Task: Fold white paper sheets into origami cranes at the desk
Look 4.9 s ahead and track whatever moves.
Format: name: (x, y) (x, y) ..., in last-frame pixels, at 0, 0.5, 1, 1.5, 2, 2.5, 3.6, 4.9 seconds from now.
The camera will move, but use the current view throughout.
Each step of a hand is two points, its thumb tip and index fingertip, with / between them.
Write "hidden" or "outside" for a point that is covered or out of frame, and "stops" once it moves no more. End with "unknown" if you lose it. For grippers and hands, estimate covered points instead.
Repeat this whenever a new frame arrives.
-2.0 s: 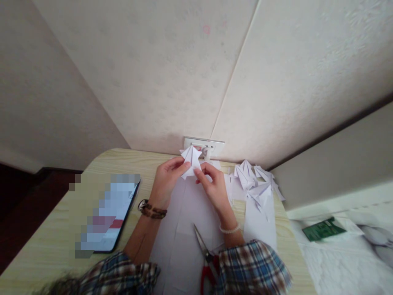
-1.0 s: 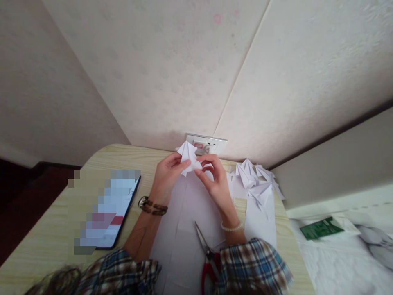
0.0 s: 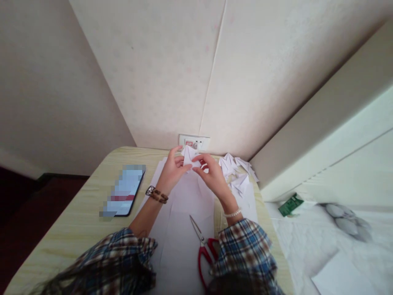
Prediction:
white folded origami piece: (190, 157) (188, 178) (186, 179) stops
left hand: (196, 164)/(183, 147) (191, 186)/(184, 172) (185, 185)/(187, 180) (182, 186)/(183, 185) (182, 186)/(183, 188) (181, 188)/(181, 189) (181, 185)/(184, 187) (181, 187)/(181, 191)
right hand: (195, 166)/(193, 162) (196, 186)/(192, 184) (190, 189)/(189, 185) (190, 189)/(188, 187) (190, 187)/(188, 188) (187, 189)/(188, 187) (187, 185)/(188, 187) (190, 184)/(189, 188)

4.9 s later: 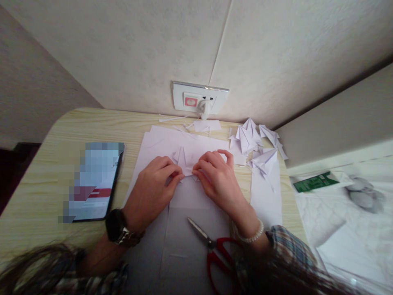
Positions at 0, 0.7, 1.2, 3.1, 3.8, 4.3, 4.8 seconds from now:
white folded origami piece: (184, 162) (184, 168) (185, 167) (185, 167) (185, 169) (185, 167) (201, 142)
left hand: (181, 173)/(182, 179) (179, 180)/(177, 185) (180, 179)/(173, 178) (177, 181)/(170, 176) (181, 183)/(171, 177) (180, 173)/(176, 164) (193, 161)/(190, 158)
right hand: (195, 169)/(193, 174) (192, 177)/(192, 183) (194, 175)/(196, 174) (192, 175)/(198, 172) (194, 180)/(199, 177) (195, 179)/(197, 174) (202, 160)/(206, 157)

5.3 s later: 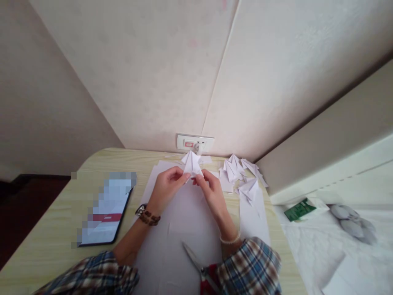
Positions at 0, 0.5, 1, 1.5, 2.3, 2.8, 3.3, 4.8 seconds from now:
white folded origami piece: (192, 164) (191, 170) (187, 170) (185, 169) (197, 167) (191, 172) (191, 170) (214, 167)
left hand: (191, 175)/(185, 181) (192, 180)/(191, 185) (188, 179)/(181, 189) (186, 178)/(179, 189) (190, 183)/(189, 194) (187, 180)/(183, 192) (187, 179)/(183, 191) (189, 183)/(190, 185)
right hand: (196, 174)/(193, 184) (193, 179)/(192, 189) (195, 178)/(192, 191) (196, 179)/(193, 193) (201, 176)/(197, 190) (198, 178)/(193, 192) (198, 178)/(196, 193) (251, 195)/(248, 182)

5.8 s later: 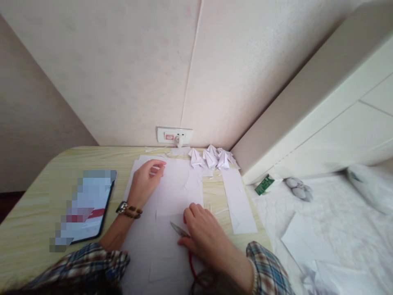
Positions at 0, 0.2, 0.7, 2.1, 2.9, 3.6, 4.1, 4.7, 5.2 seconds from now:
white rectangular paper strip: (238, 201) (238, 201) (237, 199) (170, 159) (171, 167) (175, 177) (174, 181) (163, 172) (171, 183)
red-handled scissors: (189, 238) (190, 237) (198, 222) stops
left hand: (165, 167)/(166, 166) (161, 172)/(162, 169) (162, 182)/(163, 179) (156, 158)/(153, 155) (158, 164)/(157, 165) (163, 167)/(162, 169) (162, 162)/(163, 167) (150, 157)/(151, 161) (164, 165)/(164, 169)
right hand: (181, 242)/(184, 224) (184, 231)/(184, 226) (240, 198)/(247, 192) (181, 157)/(179, 162) (183, 161)/(179, 163) (186, 159)/(179, 155) (186, 167)/(178, 151) (182, 168)/(178, 150) (184, 163)/(186, 145)

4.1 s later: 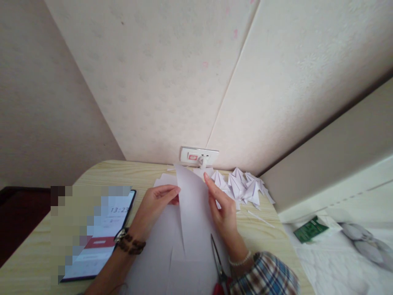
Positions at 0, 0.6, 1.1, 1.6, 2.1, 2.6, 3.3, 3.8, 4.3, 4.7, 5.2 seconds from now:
white rectangular paper strip: (195, 211) (185, 198) (192, 214) (188, 220) (185, 222) (188, 238) (189, 236) (189, 240) (187, 242) stops
left hand: (185, 188)/(184, 193) (172, 181)/(173, 184) (186, 191)/(185, 195) (187, 190)/(189, 189) (188, 196)/(187, 194) (192, 205)/(190, 208) (192, 202)/(191, 205) (194, 203)/(190, 211) (196, 207)/(193, 213) stops
right hand: (210, 196)/(204, 177) (206, 196)/(204, 176) (208, 190)/(211, 168) (204, 201)/(189, 183) (199, 203)/(188, 183) (196, 193)/(195, 196) (198, 192)/(196, 196) (197, 192)/(195, 192) (202, 189)/(202, 195) (201, 190)/(203, 196) (201, 191)/(205, 198)

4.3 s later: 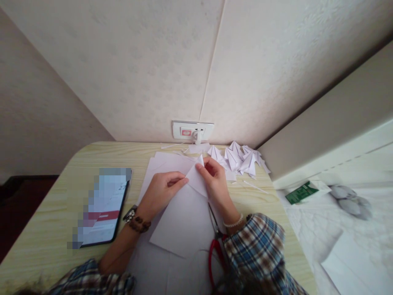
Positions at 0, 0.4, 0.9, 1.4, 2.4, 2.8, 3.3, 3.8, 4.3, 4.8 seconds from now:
white rectangular paper strip: (184, 211) (184, 210) (186, 212) (178, 229) hidden hidden hidden hidden hidden hidden
left hand: (191, 180)/(189, 186) (189, 179)/(188, 188) (190, 181)/(190, 187) (189, 190)/(188, 199) unknown
right hand: (196, 164)/(197, 169) (195, 164)/(198, 170) (195, 165)/(200, 171) (197, 170)/(202, 175) unknown

